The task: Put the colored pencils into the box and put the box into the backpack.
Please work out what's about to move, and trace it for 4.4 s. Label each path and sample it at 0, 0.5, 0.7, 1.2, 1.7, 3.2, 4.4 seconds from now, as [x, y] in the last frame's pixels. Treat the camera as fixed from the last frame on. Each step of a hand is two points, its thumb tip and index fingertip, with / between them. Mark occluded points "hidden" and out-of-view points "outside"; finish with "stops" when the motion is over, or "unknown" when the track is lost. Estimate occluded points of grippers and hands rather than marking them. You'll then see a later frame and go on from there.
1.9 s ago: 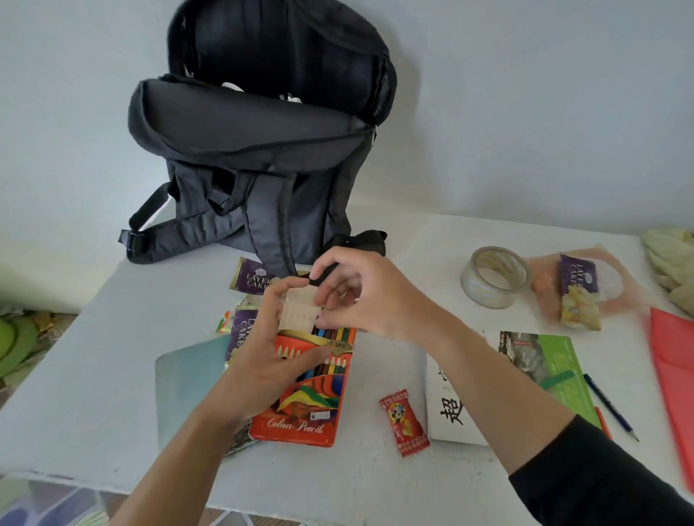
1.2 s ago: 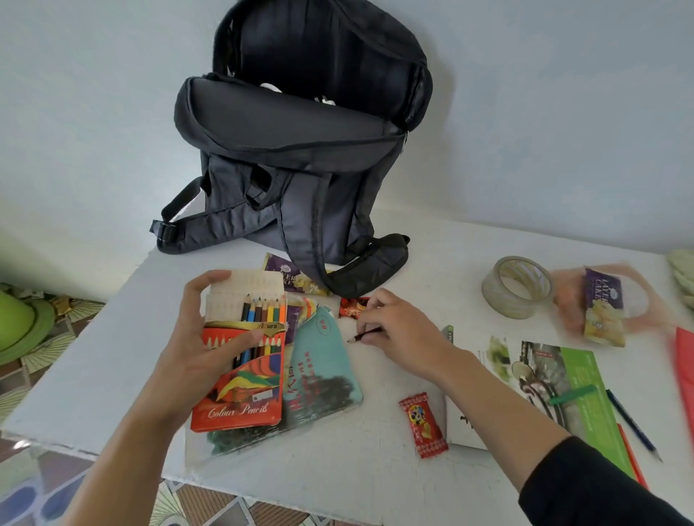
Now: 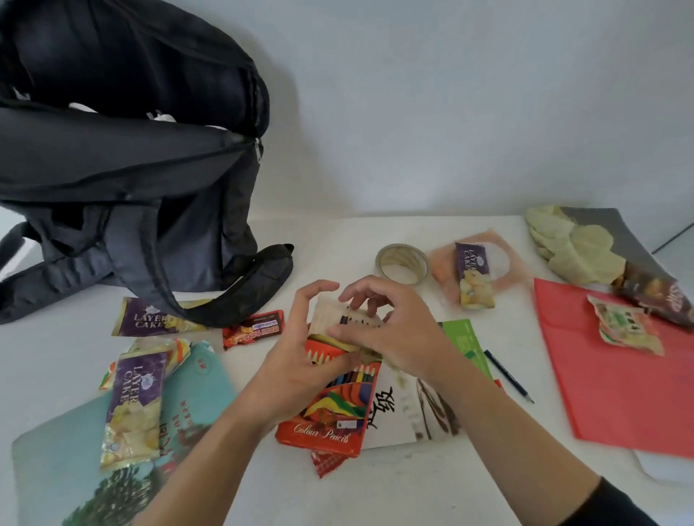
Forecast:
red colored pencil box: [334, 393] [414, 363] [430, 365] [448, 366] [443, 367] [446, 378] [442, 384]
green pencil: [470, 355] [470, 355] [467, 362] [487, 291] [448, 284] [436, 327] [438, 332]
dark blue pencil: [509, 375] [509, 375] [509, 375] [509, 375] [509, 375] [492, 345] [447, 293]
left hand: [366, 350]/[341, 285] [428, 333]/[403, 279] [438, 332]/[412, 283] [454, 333]/[421, 286] [456, 334]/[428, 279] [459, 347]/[431, 296] [462, 353]/[429, 293]
right hand: [330, 327]/[341, 307] [462, 293]/[461, 293] [475, 359]/[466, 347] [497, 299]/[492, 294] [463, 254]/[453, 268] [496, 348]/[496, 350] [444, 277]/[450, 283]

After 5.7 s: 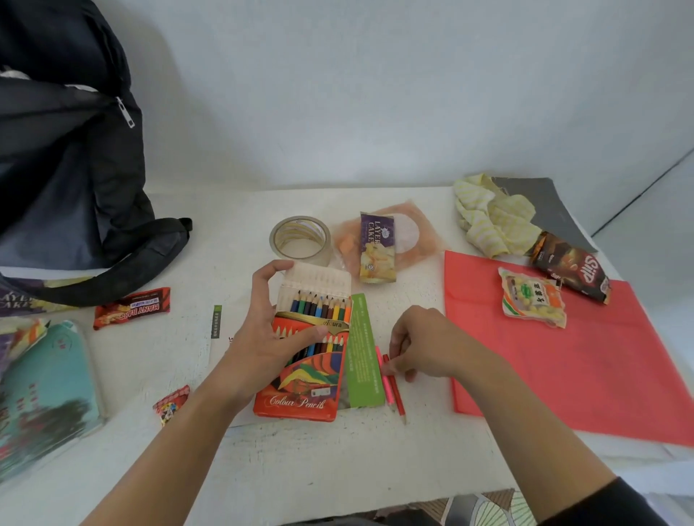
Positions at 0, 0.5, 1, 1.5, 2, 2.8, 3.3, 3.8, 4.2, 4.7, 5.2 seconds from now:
red colored pencil box: [306, 358] [302, 355] [305, 362] [296, 356] [295, 341] [297, 351] [297, 345] [297, 336] [296, 322] [290, 315] [299, 310]
red pencil: [396, 388] [394, 306] [324, 257] [294, 266] [285, 276] hidden hidden hidden hidden hidden hidden
pink pencil: [385, 377] [385, 377] [385, 377] [385, 377] [385, 377] [382, 367] [396, 284] [305, 237] [289, 229] [272, 234] [264, 246]
left hand: [328, 325]/[298, 270] [326, 324]/[295, 268] [334, 327]/[304, 260] [324, 318]/[295, 254] [322, 304]/[293, 237] [321, 316]/[287, 260] [322, 311]/[290, 253] [325, 301]/[298, 237] [323, 287]/[294, 218] [317, 279]/[283, 212] [319, 274]/[287, 201]
right hand: [384, 372]/[398, 367] [385, 287]/[388, 294] [328, 240]/[313, 259] [287, 254]/[291, 262] [283, 254]/[274, 254] [384, 359]/[395, 355] [387, 270]/[391, 279] [323, 217]/[316, 239] [286, 192]/[298, 233] [264, 223]/[283, 246] [268, 239]/[280, 224]

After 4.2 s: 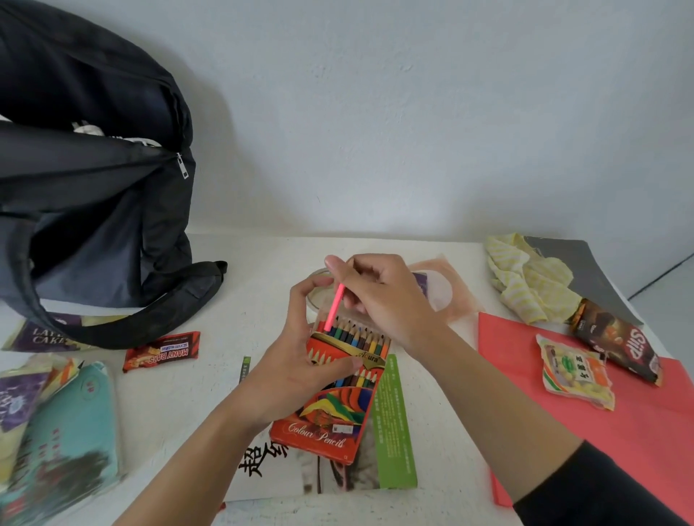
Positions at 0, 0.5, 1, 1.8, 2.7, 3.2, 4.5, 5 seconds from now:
red colored pencil box: [332, 393] [325, 382] [335, 378] [340, 356] [326, 350] [331, 328] outside outside
pink pencil: [337, 300] [319, 303] [312, 319] hidden hidden hidden hidden hidden
black backpack: [92, 179] [92, 179] [92, 179] [92, 179] [92, 179] [92, 179] [62, 195] [48, 189]
left hand: [361, 354]/[337, 281] [355, 345]/[326, 273] [357, 340]/[332, 264] [341, 333]/[315, 299] [324, 306]/[318, 279] [302, 275]/[309, 273] outside outside
right hand: [332, 256]/[338, 295] [305, 283]/[321, 306] [308, 299]/[319, 283] [348, 303]/[352, 294] [338, 310]/[332, 298] [344, 266]/[342, 270] [32, 23]/[35, 15] [0, 45]/outside

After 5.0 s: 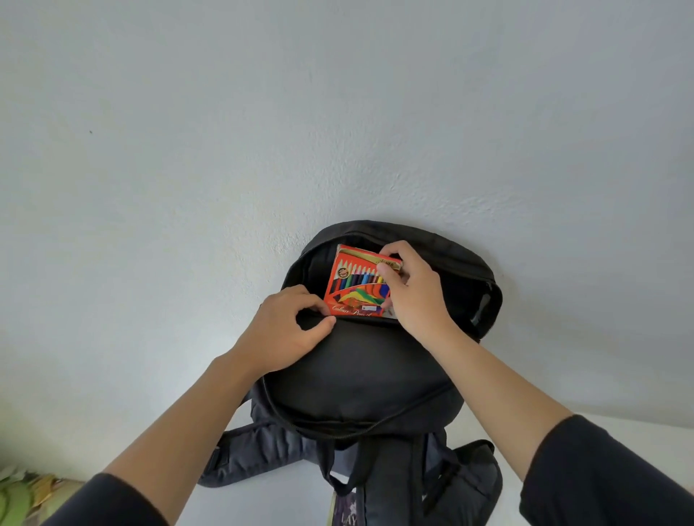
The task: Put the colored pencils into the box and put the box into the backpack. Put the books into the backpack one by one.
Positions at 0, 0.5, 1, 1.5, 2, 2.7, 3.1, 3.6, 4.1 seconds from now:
red colored pencil box: [363, 284] [377, 286] [343, 298] [351, 293] [355, 298] stops
black backpack: [369, 363] [372, 362] [365, 362] [366, 366] [376, 369] [378, 348] [383, 364] stops
left hand: [334, 317]/[332, 317] [334, 308]/[327, 313] [324, 309]/[326, 303] [350, 307]/[341, 312] [377, 359]/[356, 324] [400, 345]/[378, 314] [358, 447]/[366, 442] outside outside
right hand: [382, 257]/[381, 250] [399, 268]/[395, 257] [355, 295]/[354, 290] [369, 303]/[367, 283] [456, 313]/[470, 313] [475, 284]/[475, 285] [452, 449]/[457, 455] outside outside

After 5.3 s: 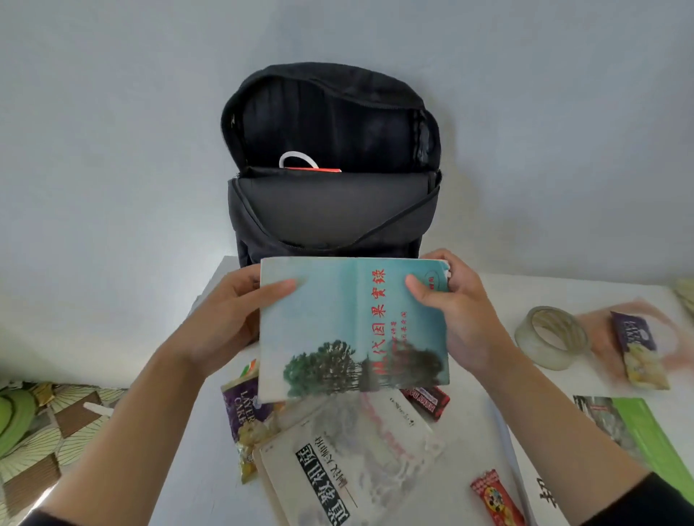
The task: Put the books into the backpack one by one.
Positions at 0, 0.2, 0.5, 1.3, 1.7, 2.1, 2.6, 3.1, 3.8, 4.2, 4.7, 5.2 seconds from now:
black backpack: [334, 190] [334, 190] [334, 190] [336, 218] [332, 213] [330, 210] [332, 211] [322, 207] stops
teal book with tree cover: [354, 325] [348, 264] [330, 203] [308, 100] [275, 125] [297, 139] [312, 182] hidden hidden hidden hidden hidden
worn cream book with black title bar: [347, 461] [347, 461] [347, 461] [347, 461] [347, 461] [347, 461] [347, 461] [347, 461] [345, 465] [354, 465] [360, 389] [387, 155]
left hand: [296, 286]/[310, 287] [288, 222]/[308, 211] [322, 124]/[326, 128] [306, 213]/[301, 191] [306, 202]/[300, 183] [308, 203]/[299, 182] [307, 213]/[299, 183] [292, 222]/[293, 202] [329, 432]/[316, 401] [332, 420]/[318, 403] [325, 358]/[333, 373] [250, 128]/[277, 135]
right hand: [405, 282]/[420, 279] [409, 247]/[425, 247] [361, 202]/[355, 189] [338, 107]/[336, 79] [297, 107]/[301, 127] [334, 150]/[330, 69] [328, 174]/[331, 181] [344, 221]/[336, 218] [349, 447]/[333, 385] [354, 445]/[344, 392] [372, 377]/[372, 366] [413, 177]/[397, 160]

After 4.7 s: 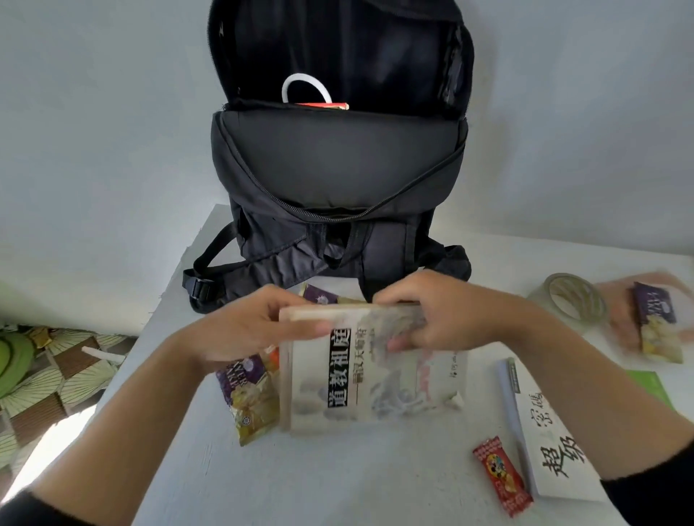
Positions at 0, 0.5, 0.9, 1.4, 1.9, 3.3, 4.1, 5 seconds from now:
black backpack: [339, 157] [339, 157] [338, 144] [344, 169] [349, 178] [346, 190] [317, 164] [317, 164]
worn cream book with black title bar: [371, 367] [424, 86] [435, 6] outside [301, 18] [321, 110] [331, 107] hidden
white and green book: [569, 434] [569, 434] [569, 434] [569, 434] [569, 434] [569, 434] [569, 434] [647, 444]
left hand: [330, 328]/[337, 343] [241, 33]/[277, 47] [287, 118]/[290, 104] [331, 120]/[300, 156] [318, 143]/[312, 147] [295, 114]/[307, 122] [438, 195]/[461, 185] [546, 407]/[523, 361]
right hand: [381, 349]/[382, 338] [448, 116]/[427, 93] [456, 38]/[430, 27] [404, 35]/outside [351, 46]/[339, 19] [350, 118]/[348, 128] [479, 179]/[467, 175] [578, 434]/[553, 362]

